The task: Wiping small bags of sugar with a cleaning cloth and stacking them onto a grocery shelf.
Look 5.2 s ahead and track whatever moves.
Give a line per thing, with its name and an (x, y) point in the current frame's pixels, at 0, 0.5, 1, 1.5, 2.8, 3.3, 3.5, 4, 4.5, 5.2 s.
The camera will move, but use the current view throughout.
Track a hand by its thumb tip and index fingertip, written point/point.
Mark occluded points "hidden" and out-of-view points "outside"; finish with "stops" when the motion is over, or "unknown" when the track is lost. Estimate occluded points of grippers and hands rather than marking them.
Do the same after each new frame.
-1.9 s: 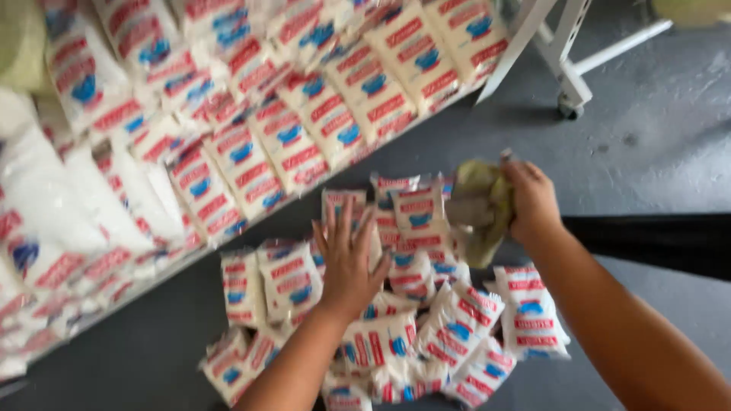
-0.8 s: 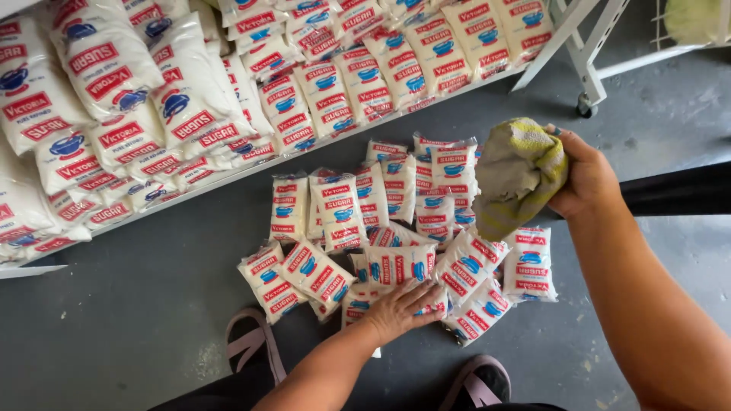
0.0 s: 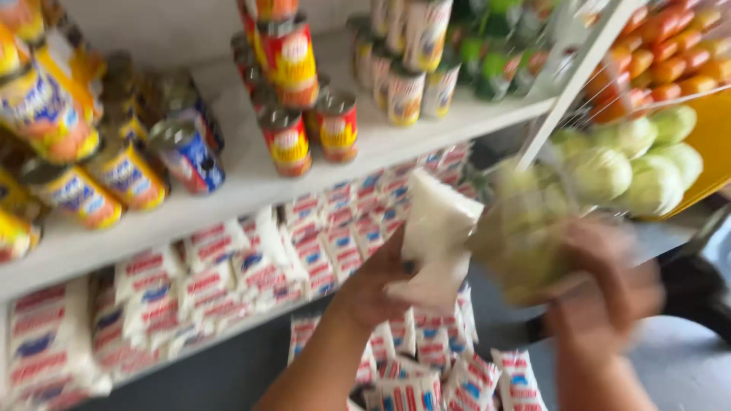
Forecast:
yellow-gray cleaning cloth: (523, 234) (470, 204) (492, 236) (527, 271) (459, 271) (510, 225) (416, 225) (471, 200) (460, 240) (435, 200)
small Victoria sugar bag: (436, 242) (434, 246) (450, 285) (447, 311) (422, 229) (385, 218) (394, 211) (436, 233) (423, 233) (428, 245)
left hand: (410, 278)/(439, 224) (441, 260)/(455, 202) (438, 239)/(473, 250) (457, 296)/(475, 289) (451, 253)/(422, 186) (375, 208)/(394, 176) (408, 224)/(431, 201) (475, 248)/(473, 198) (408, 206)/(425, 191) (421, 234)/(435, 212)
right hand: (542, 297)/(555, 248) (468, 241)/(479, 189) (490, 233)/(494, 219) (614, 228)/(567, 219) (502, 232)/(482, 219) (530, 234)/(481, 253) (402, 270)/(424, 193) (468, 227)/(479, 167) (452, 236)/(444, 245) (427, 249)/(438, 176)

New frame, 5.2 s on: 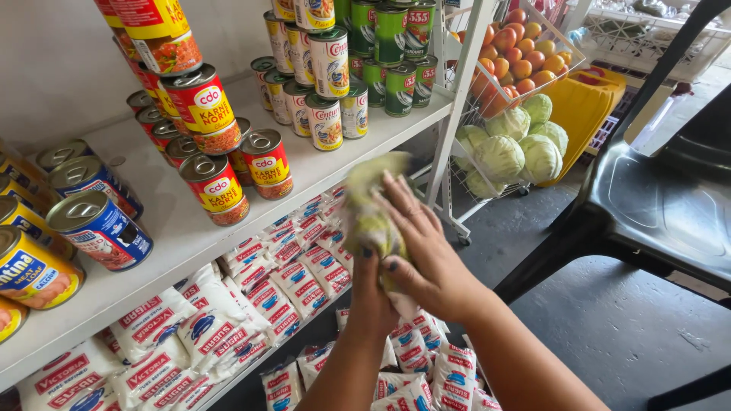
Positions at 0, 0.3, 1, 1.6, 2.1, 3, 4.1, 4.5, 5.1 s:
yellow-gray cleaning cloth: (377, 211) (414, 201) (420, 207) (413, 219) (406, 186) (399, 322) (298, 392) (318, 374) (374, 318)
small Victoria sugar bag: (383, 251) (410, 273) (381, 234) (343, 241) (397, 261) (346, 262) (259, 304) (253, 298) (263, 304)
left hand: (373, 243)/(379, 219) (410, 262)/(407, 236) (383, 224)/(380, 222) (338, 232)/(333, 221) (392, 215)/(384, 218) (347, 246)/(325, 244) (292, 297)/(270, 283) (301, 297)/(264, 292) (323, 354)/(316, 339)
right hand: (383, 258)/(373, 188) (430, 204)/(413, 179) (419, 229)/(430, 250) (400, 237)/(395, 256) (410, 229)/(404, 196) (359, 322)/(371, 247) (282, 322)/(280, 300) (292, 321)/(288, 307) (384, 315)/(384, 309)

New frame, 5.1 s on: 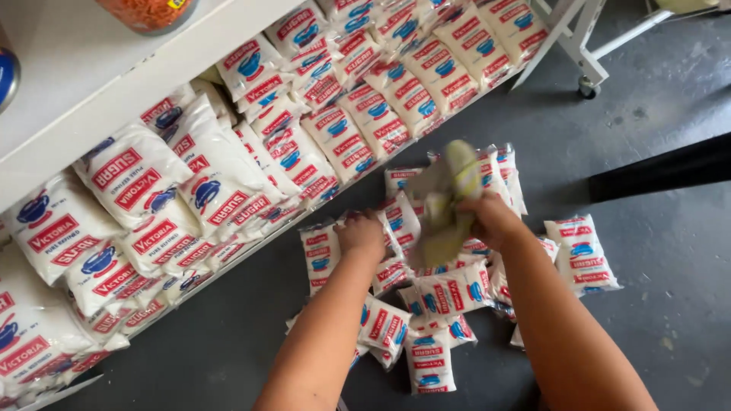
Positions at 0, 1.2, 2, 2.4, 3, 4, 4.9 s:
yellow-gray cleaning cloth: (443, 205) (626, 161) outside (644, 123) (564, 134) (586, 115) (674, 218)
small Victoria sugar bag: (379, 245) (627, 242) (662, 264) (724, 245) outside hidden (650, 213)
left hand: (373, 230)/(368, 210) (564, 250)/(546, 122) (592, 270)/(602, 207) (609, 246)/(622, 174) (569, 164)/(514, 106) (683, 226)/(611, 92) (510, 125)/(529, 74)
right hand: (458, 205)/(458, 195) (620, 112)/(637, 98) outside (727, 116)/(661, 64) (563, 189)/(549, 108) (605, 216)/(590, 143) (538, 264)/(601, 195)

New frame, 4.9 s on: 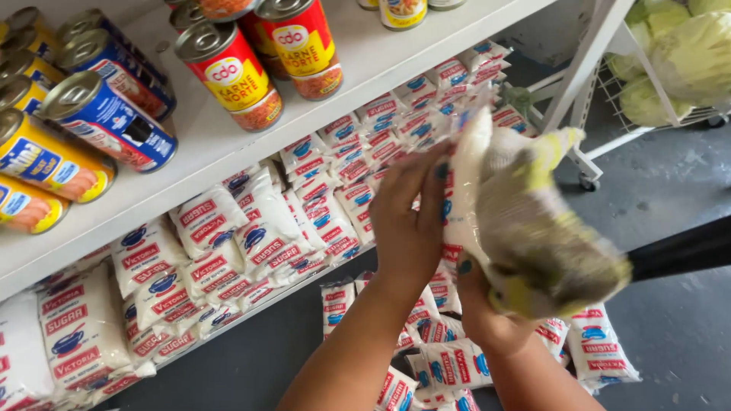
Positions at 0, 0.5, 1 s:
yellow-gray cleaning cloth: (543, 228) (411, 206) (413, 163)
small Victoria sugar bag: (466, 194) (447, 259) (418, 206)
left hand: (441, 172)/(449, 147) (425, 189)/(445, 174) (408, 168)/(446, 159)
right hand: (470, 260)/(502, 216) (427, 218)/(408, 157) (416, 275)/(396, 186)

